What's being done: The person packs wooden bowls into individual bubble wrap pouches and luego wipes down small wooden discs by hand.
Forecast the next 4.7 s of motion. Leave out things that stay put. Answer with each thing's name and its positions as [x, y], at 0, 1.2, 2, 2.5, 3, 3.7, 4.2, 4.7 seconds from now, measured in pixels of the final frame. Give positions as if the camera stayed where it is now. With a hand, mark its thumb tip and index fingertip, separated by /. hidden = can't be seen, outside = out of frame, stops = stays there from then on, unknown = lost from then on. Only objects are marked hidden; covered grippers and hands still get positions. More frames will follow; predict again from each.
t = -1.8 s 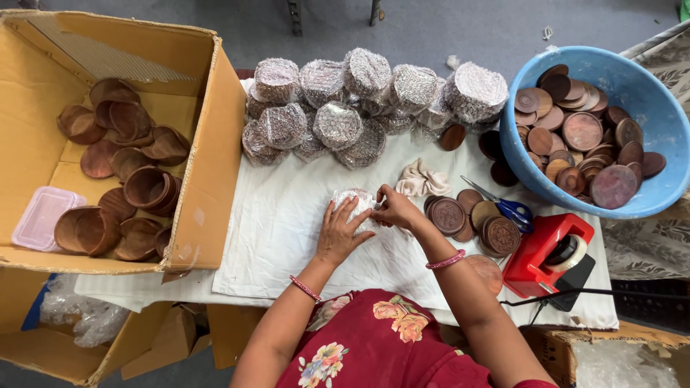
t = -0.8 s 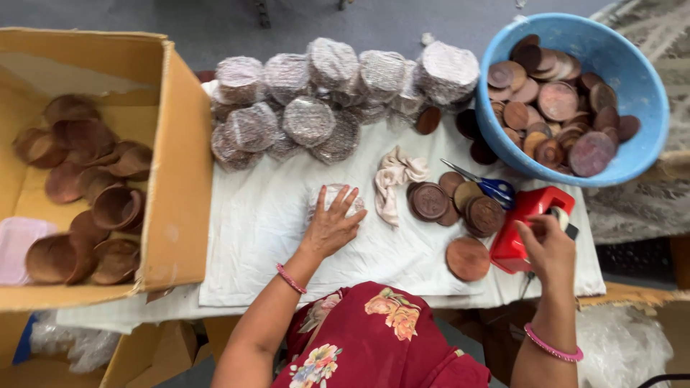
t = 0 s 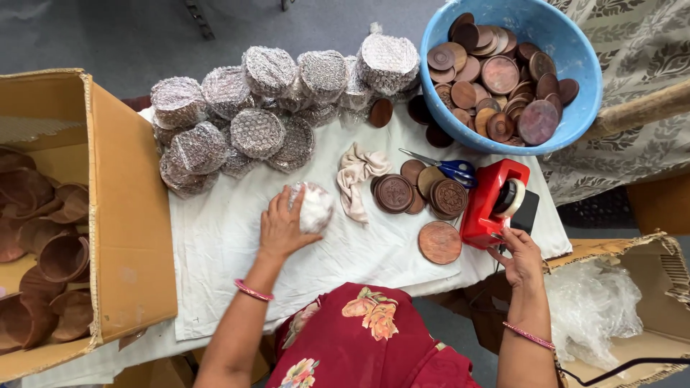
left hand: [321, 240]/[301, 186] [312, 238]/[287, 194] [295, 228]/[290, 209] [294, 220]/[293, 217] [294, 223]/[292, 220] [292, 225]/[292, 216] [293, 233]/[296, 222] [292, 234]/[298, 224]
right hand: [506, 229]/[504, 229] [408, 248]/[419, 235] [308, 216]/[298, 184] [306, 227]/[294, 194] [306, 221]/[292, 197] [306, 221]/[290, 198] [314, 217]/[311, 219] [307, 222]/[305, 219]

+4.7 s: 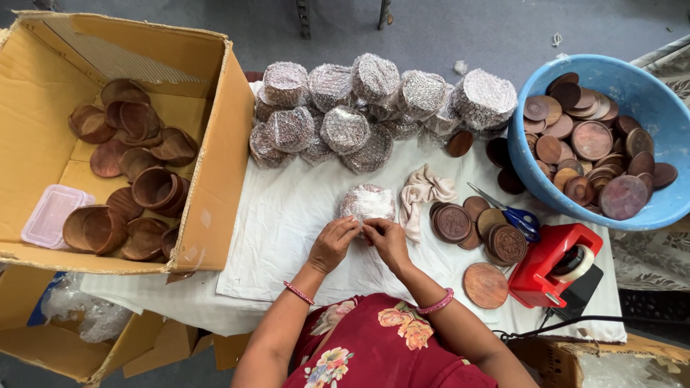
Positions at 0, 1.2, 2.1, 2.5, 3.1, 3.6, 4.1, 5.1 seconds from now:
bubble-wrapped wooden bowl: [368, 209] [366, 208] [369, 211] [368, 211] [370, 221] [366, 218] [361, 211] [346, 182]
left hand: [348, 234]/[357, 226] [356, 235]/[359, 225] [369, 249]/[362, 223] [365, 247]/[362, 193] [346, 205]/[353, 209] [349, 209]/[346, 204] [341, 211]/[344, 208] [307, 184]/[316, 185]
right hand: [365, 227]/[363, 223] [362, 233]/[376, 223] [386, 247]/[397, 225] [376, 225]/[400, 196] [405, 196]/[388, 196] [394, 210]/[390, 211] [390, 216]/[390, 207] [374, 196]/[375, 192]

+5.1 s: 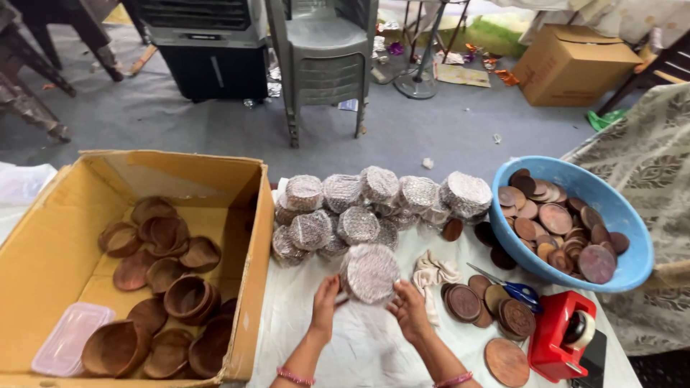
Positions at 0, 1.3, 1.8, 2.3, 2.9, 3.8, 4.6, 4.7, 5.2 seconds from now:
bubble-wrapped wooden bowl: [370, 274] [343, 179] [335, 177] [336, 175] [338, 181] [331, 186] stops
wooden bowl: [115, 349] [115, 349] [115, 349] [115, 349] [115, 349] [148, 319] [141, 252] [175, 263] [270, 296]
left hand: [336, 281]/[342, 280] [318, 194]/[300, 179] [317, 200]/[298, 173] [338, 195]/[323, 170] [341, 203]/[327, 174] [169, 302]/[176, 294] [132, 242]/[125, 261] [149, 233]/[149, 254] [269, 297]/[260, 299]
right hand: [399, 286]/[398, 280] [364, 183]/[363, 187] [353, 179]/[352, 186] [352, 179]/[351, 185] [361, 184]/[356, 195] [374, 247]/[371, 245] [433, 291]/[431, 286] [440, 287]/[439, 283] [406, 298]/[411, 291]

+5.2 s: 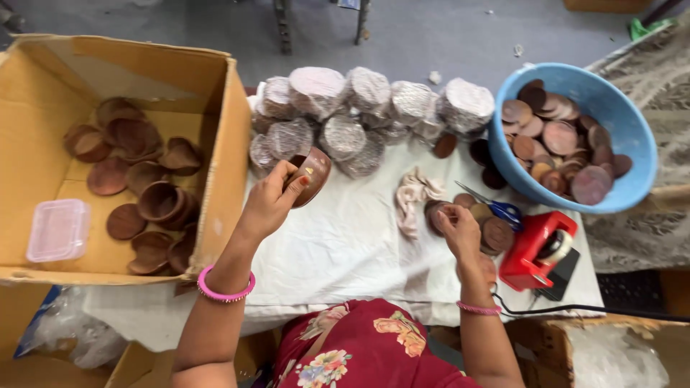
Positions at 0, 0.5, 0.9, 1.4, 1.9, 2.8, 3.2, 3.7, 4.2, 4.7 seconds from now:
pale wiping cloth: [415, 197] [398, 202] [386, 293] [443, 249] [424, 212] [425, 199] [408, 199] [403, 205] [401, 190] [423, 205]
wooden bowl: [307, 177] [341, 210] [355, 198] [400, 215] [404, 227] [400, 210] [394, 212] [397, 215] [406, 218] [401, 214]
left hand: [306, 177]/[297, 179] [336, 199]/[337, 200] [351, 223]/[355, 218] [387, 250]/[389, 229] [401, 206]/[412, 207] [386, 198]/[400, 199] [383, 193]/[392, 194] [388, 197]/[395, 196] [365, 189]/[390, 196] [394, 198]/[393, 196]
right hand: [439, 213]/[446, 208] [382, 229]/[386, 201] [397, 293]/[394, 287] [426, 259]/[433, 247] [411, 226]/[416, 200] [411, 205]/[417, 196] [407, 218]/[413, 198] [401, 198]/[407, 196] [377, 202]/[378, 190] [406, 226]/[418, 205]

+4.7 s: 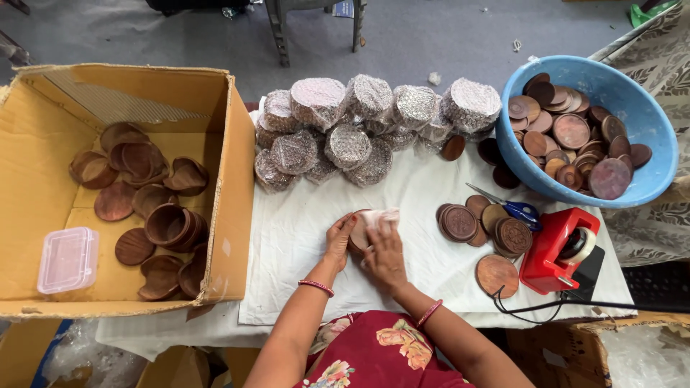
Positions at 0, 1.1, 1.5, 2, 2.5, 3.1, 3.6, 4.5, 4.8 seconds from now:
pale wiping cloth: [381, 219] [342, 221] [381, 219] [352, 210] [384, 224] [376, 200] [373, 210] [396, 224] [400, 232]
wooden bowl: [363, 232] [369, 232] [362, 236] [367, 232] [363, 242] [375, 226] [377, 232] [378, 235] [369, 229]
left hand: [354, 216]/[355, 214] [318, 209]/[357, 216] [340, 210]/[360, 216] [322, 207]/[358, 212] [350, 216]/[363, 222] [365, 206]/[377, 201] [380, 217]/[381, 220] [365, 207]/[376, 214] [329, 213]/[361, 208]
right hand: [370, 243]/[377, 220] [348, 259]/[345, 252] [375, 237]/[382, 216] [336, 234]/[336, 223] [373, 248]/[380, 222] [378, 197]/[378, 194] [377, 201]/[377, 200] [392, 200]/[379, 204] [398, 202]/[373, 211]

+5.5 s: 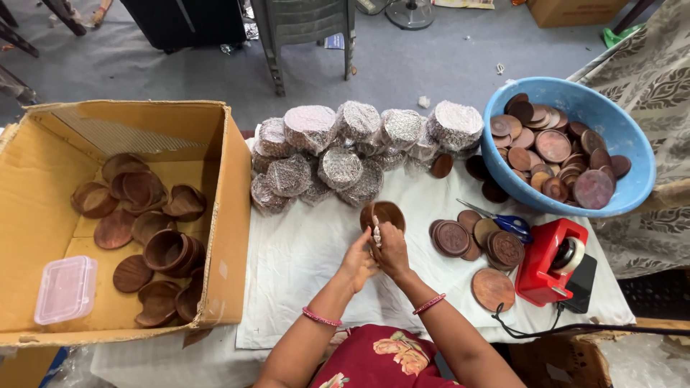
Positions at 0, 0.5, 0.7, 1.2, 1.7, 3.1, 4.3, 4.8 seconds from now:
pale wiping cloth: [376, 230] [377, 216] [363, 228] [370, 241] [356, 249] [361, 238] [355, 239] [371, 224]
wooden bowl: [382, 220] [363, 239] [371, 232] [371, 244] [366, 239] [363, 248] [360, 248] [367, 231]
left hand: [367, 229]/[380, 238] [353, 227]/[354, 222] [347, 221]/[364, 226] [355, 230]/[361, 229] [350, 227]/[361, 226] [349, 229]/[362, 229] [348, 230]/[359, 235] [365, 240]/[343, 221]
right hand: [369, 236]/[377, 228] [372, 213]/[384, 218] [348, 243]/[350, 232] [359, 270]/[366, 235] [354, 259]/[353, 245] [365, 236]/[364, 232] [363, 236]/[362, 229] [372, 230]/[377, 224]

